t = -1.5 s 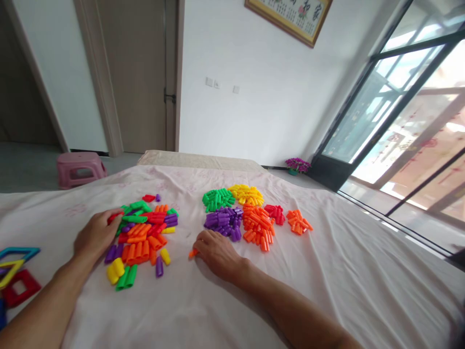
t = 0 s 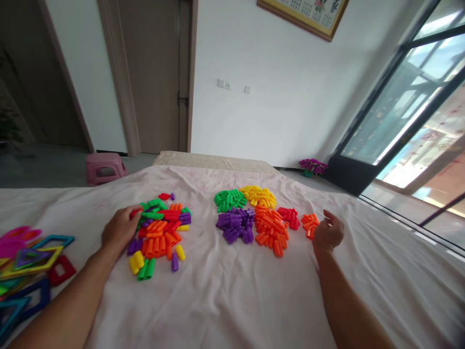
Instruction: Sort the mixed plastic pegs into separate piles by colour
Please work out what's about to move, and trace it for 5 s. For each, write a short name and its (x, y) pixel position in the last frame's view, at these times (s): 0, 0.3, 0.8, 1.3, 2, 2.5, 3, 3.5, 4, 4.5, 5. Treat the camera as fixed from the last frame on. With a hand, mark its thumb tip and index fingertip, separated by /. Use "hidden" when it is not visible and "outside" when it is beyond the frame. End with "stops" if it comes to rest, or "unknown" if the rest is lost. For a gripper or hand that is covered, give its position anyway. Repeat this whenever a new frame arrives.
yellow peg: (180, 252) (180, 252) (189, 239) (197, 227) (259, 183) hidden hidden hidden hidden hidden hidden
yellow peg: (183, 228) (183, 228) (183, 228) (183, 228) (183, 228) (183, 228) (183, 228) (181, 229) (242, 188) (274, 191) hidden
right hand: (327, 220)/(323, 212) (271, 212)/(262, 209) (180, 261)/(171, 258) (195, 228)/(194, 226) (263, 183)/(261, 182) (266, 184)/(265, 184) (213, 204)/(209, 204) (183, 232)/(182, 230) (245, 191)/(244, 188) (276, 193)/(272, 189) (279, 196)/(273, 190)

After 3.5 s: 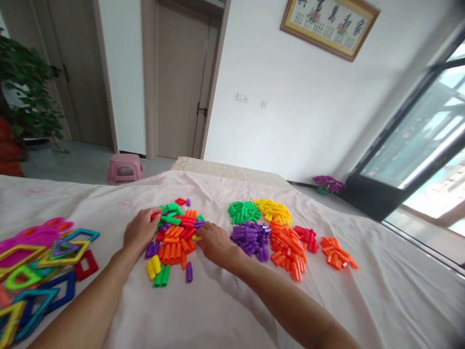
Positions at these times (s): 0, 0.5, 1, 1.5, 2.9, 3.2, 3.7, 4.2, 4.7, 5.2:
yellow peg: (196, 238) (260, 202) (290, 207) hidden hidden hidden hidden hidden hidden hidden
bunch of purple pegs: (199, 225) (199, 225) (199, 225) (199, 225) (201, 238) (209, 244) (226, 243) (229, 241) hidden hidden
right hand: (199, 241)/(198, 239) (264, 205)/(262, 202) (293, 210)/(289, 206) (297, 214)/(290, 207) (205, 244)/(202, 236) (211, 248)/(208, 241) (229, 236)/(233, 238) (230, 248)/(226, 239) (232, 247)/(228, 248) (222, 247)/(217, 243)

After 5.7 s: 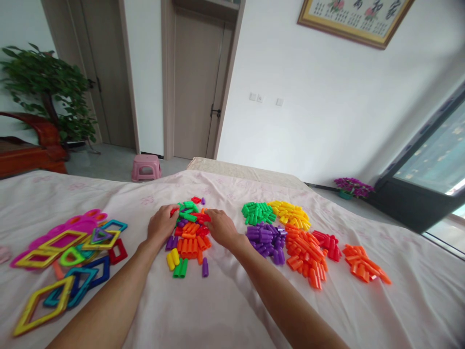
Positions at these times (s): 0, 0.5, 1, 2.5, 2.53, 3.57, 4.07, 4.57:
bunch of red pegs: (203, 218) (215, 223) (277, 240) (293, 252) (295, 251) (326, 238) (318, 235) hidden
right hand: (208, 222)/(204, 216) (215, 226)/(211, 222) (283, 239)/(281, 234) (290, 255)/(285, 248) (295, 255)/(291, 247) (325, 242)/(332, 236) (319, 237)/(321, 235) (324, 228)/(321, 226)

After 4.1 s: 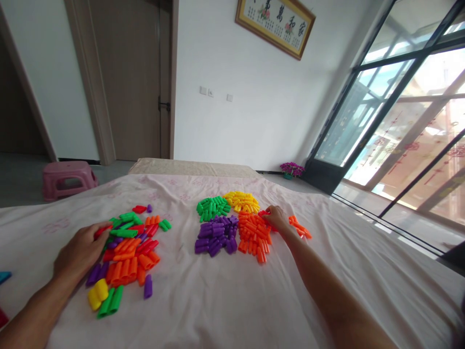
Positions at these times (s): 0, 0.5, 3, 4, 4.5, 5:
bunch of red pegs: (147, 247) (147, 247) (278, 230) hidden hidden hidden
bunch of orange pegs: (148, 260) (148, 260) (148, 260) (153, 259) (169, 257) (240, 228)
right hand: (265, 216)/(267, 213) (267, 208)/(266, 206) (286, 234)/(283, 228) (139, 276)/(145, 262) (168, 261)/(164, 258) (241, 227)/(240, 223)

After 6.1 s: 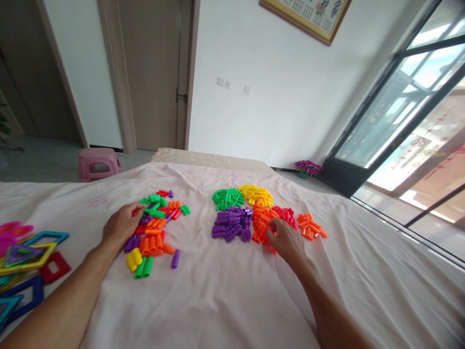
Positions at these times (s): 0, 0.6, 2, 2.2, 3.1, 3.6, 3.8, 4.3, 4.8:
bunch of orange pegs: (150, 245) (150, 245) (174, 245) (189, 245) (272, 223) (276, 224) (278, 226) hidden hidden
right hand: (272, 230)/(270, 228) (266, 227)/(263, 224) (178, 248)/(170, 240) (192, 247)/(186, 241) (270, 224)/(271, 220) (274, 221)/(274, 219) (275, 222)/(275, 220) (277, 221)/(276, 216) (215, 257)/(207, 254)

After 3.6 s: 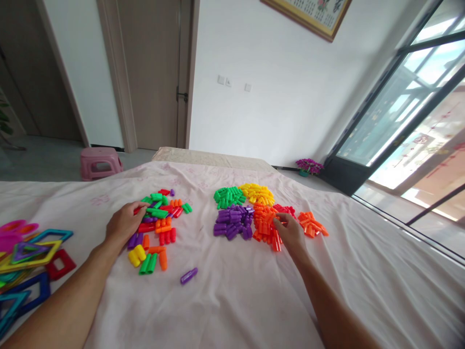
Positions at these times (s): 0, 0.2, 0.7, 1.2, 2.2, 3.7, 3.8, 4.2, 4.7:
purple peg: (189, 276) (189, 276) (189, 276) (189, 276) (250, 213) hidden hidden hidden hidden
pile of mixed-colour pegs: (156, 227) (156, 227) (156, 227) (156, 227) (156, 227) hidden hidden (157, 238) (157, 238)
right hand: (276, 219)/(276, 217) (277, 221)/(276, 218) (278, 219)/(277, 215) (217, 254)/(209, 251) (252, 218)/(245, 217) (202, 258)/(198, 264) stops

